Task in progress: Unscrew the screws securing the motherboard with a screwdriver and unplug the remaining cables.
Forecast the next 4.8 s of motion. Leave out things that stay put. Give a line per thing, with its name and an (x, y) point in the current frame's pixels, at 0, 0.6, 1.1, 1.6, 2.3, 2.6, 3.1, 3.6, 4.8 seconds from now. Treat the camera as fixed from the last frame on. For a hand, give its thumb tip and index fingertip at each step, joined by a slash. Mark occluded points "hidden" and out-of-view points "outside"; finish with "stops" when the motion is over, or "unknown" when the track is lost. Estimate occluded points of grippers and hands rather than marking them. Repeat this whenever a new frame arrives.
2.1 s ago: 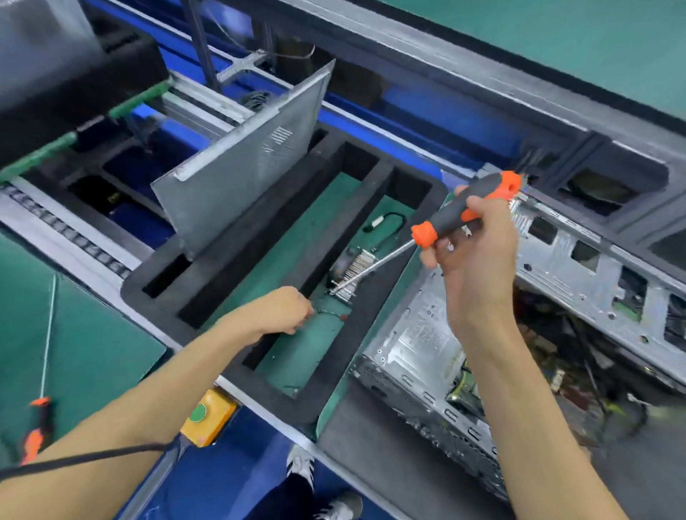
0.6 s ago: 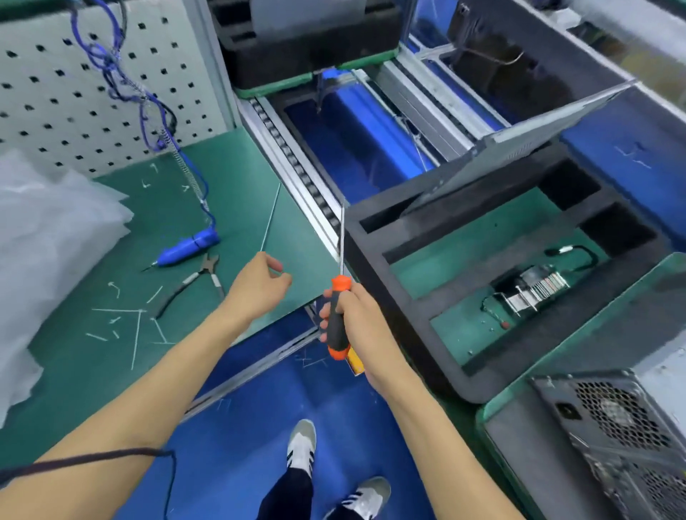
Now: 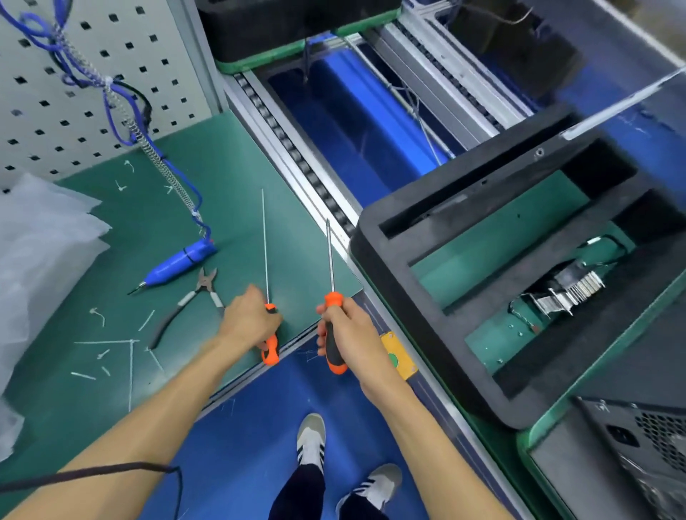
short orange and black screwdriver: (334, 310) (643, 348) outside outside outside outside outside hidden hidden
long orange and black screwdriver: (269, 308) (540, 287) outside outside outside outside outside hidden outside
left hand: (271, 314)/(259, 310) (582, 308)/(586, 304) outside outside outside outside outside outside outside
right hand: (326, 313)/(316, 313) (618, 338)/(590, 334) outside outside outside outside unknown

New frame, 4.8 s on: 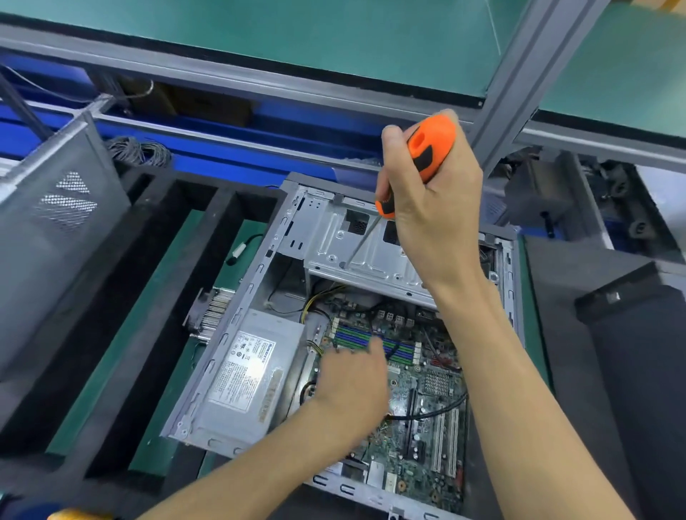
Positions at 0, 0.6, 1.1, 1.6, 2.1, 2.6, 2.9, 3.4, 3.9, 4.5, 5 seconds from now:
long orange and black screwdriver: (387, 206) (387, 205) (354, 205) (356, 201) (355, 201) (359, 207) (354, 207) (351, 178) (357, 181) (364, 181) (389, 183)
left hand: (379, 376)/(368, 342) (363, 366)/(351, 306) (363, 362)/(351, 306) (364, 362)/(350, 306) (378, 366)/(351, 342) (371, 140)/(404, 117) (414, 121)/(358, 118) (392, 163)/(359, 137) (399, 172)/(385, 95) (405, 171)/(391, 113) (303, 209)/(321, 220)
right hand: (396, 130)/(404, 168) (393, 120)/(407, 160) (340, 135)/(362, 164) (341, 139)/(366, 160) (354, 153)/(349, 139) (379, 146)/(341, 167) (347, 187)/(352, 154) (326, 218)/(340, 207) (339, 231)/(354, 241) (337, 240)/(352, 246) (358, 190)/(357, 229)

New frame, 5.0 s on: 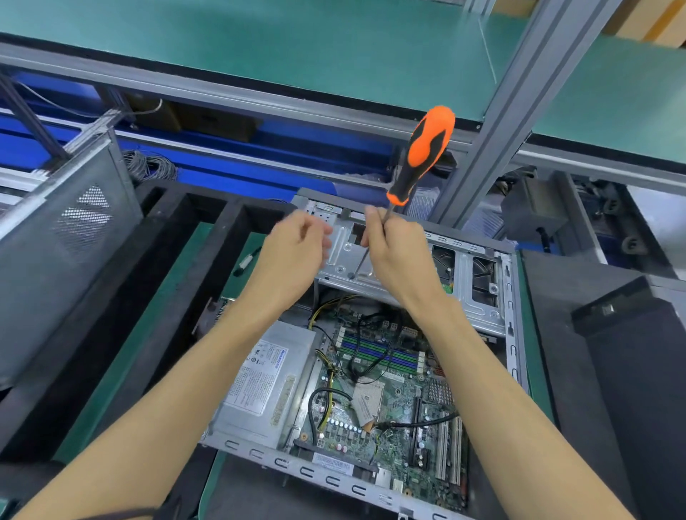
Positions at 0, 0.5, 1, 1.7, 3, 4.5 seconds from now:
long orange and black screwdriver: (397, 199) (372, 219) (386, 211) (400, 166) (265, 293) (458, 321)
left hand: (317, 223)/(334, 233) (340, 363)/(330, 373) (366, 376)/(355, 387) (334, 304)/(345, 294) (226, 293)/(236, 297) (389, 396)/(393, 352)
right hand: (368, 206)/(366, 242) (350, 224)/(355, 259) (359, 217)/(359, 252) (374, 179)/(376, 227) (232, 254)/(220, 271) (467, 281)/(462, 275)

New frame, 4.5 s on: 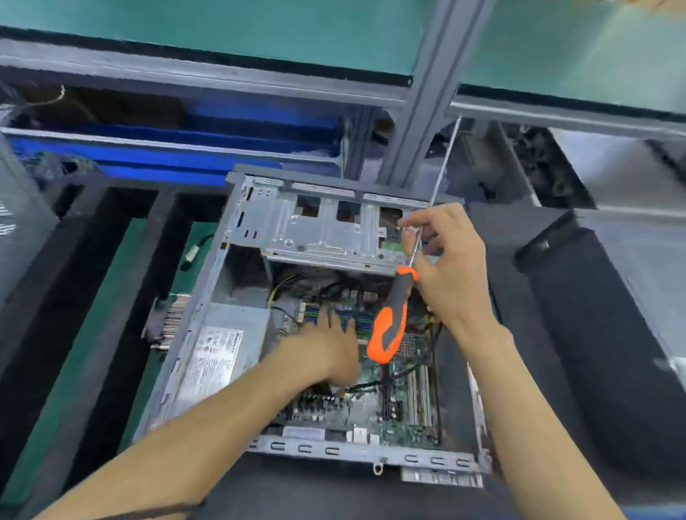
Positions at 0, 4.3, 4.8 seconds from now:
black internal cable with gray connector: (407, 371) (421, 349) (368, 360)
left hand: (354, 359)/(353, 317) (401, 353)/(419, 309) (379, 345)/(370, 289)

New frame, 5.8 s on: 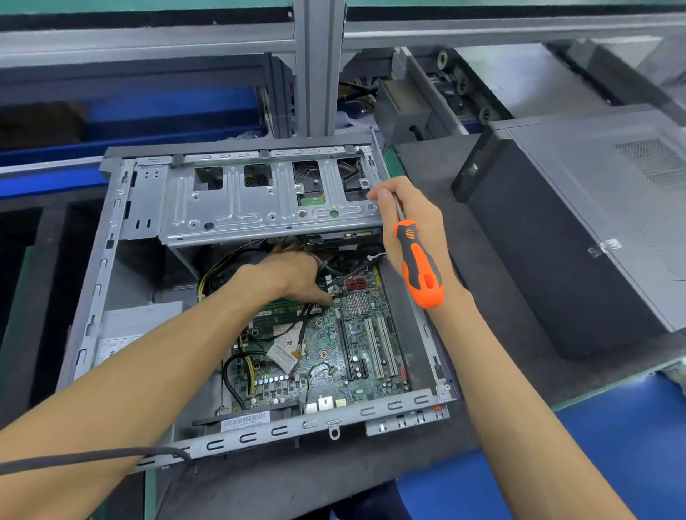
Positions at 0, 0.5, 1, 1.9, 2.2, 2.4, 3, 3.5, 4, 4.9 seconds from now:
long orange and black screwdriver: (405, 226) (416, 221) (544, 110) (405, 193) (393, 195) (383, 212) (389, 216) (398, 216) (390, 218) (391, 206)
black internal cable with gray connector: (325, 287) (331, 276) (323, 303) (345, 314) (342, 319) (342, 322) (341, 323) (341, 324) (343, 322) (339, 329)
left hand: (337, 300)/(306, 284) (337, 296)/(322, 268) (326, 317)/(313, 332) (326, 328)/(324, 326) (327, 338)/(325, 332) (326, 340)/(324, 334) (327, 342)/(324, 335) (327, 342)/(326, 334) (326, 342)/(326, 335) (403, 200)/(436, 139)
right hand: (384, 194)/(372, 200) (389, 185)/(387, 186) (487, 88)/(436, 155) (367, 184)/(372, 224) (356, 185)/(367, 219) (349, 198)/(359, 227) (359, 201)/(364, 234) (366, 201)/(369, 234) (359, 210)/(363, 224) (360, 228)/(355, 227)

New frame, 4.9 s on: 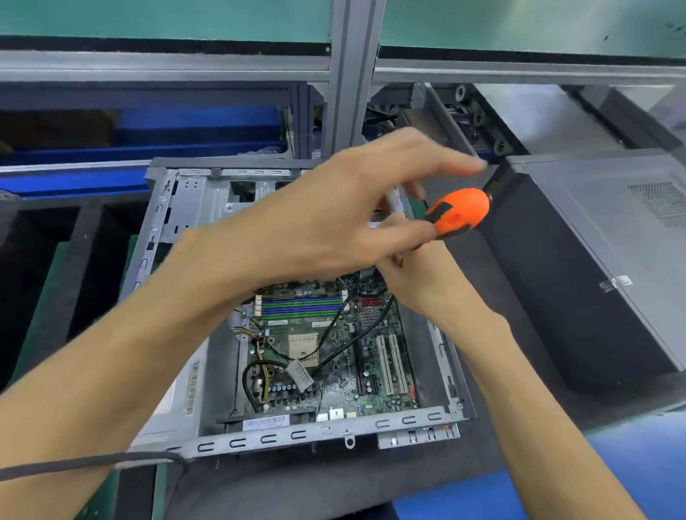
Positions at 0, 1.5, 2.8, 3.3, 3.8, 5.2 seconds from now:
long orange and black screwdriver: (418, 231) (382, 213) (388, 209) (388, 222) (526, 201) (502, 273)
black internal cable with gray connector: (356, 340) (356, 340) (356, 340) (356, 340) (360, 340) (372, 349)
left hand: (435, 227)/(468, 175) (437, 215)/(389, 188) (416, 213)/(440, 194) (395, 225)/(444, 184) (360, 297)/(368, 286) (374, 319)/(380, 312)
right hand: (384, 248)/(380, 246) (359, 236)/(382, 220) (373, 241)/(372, 221) (386, 238)/(381, 224) (546, 164)/(526, 181) (524, 246)/(503, 257)

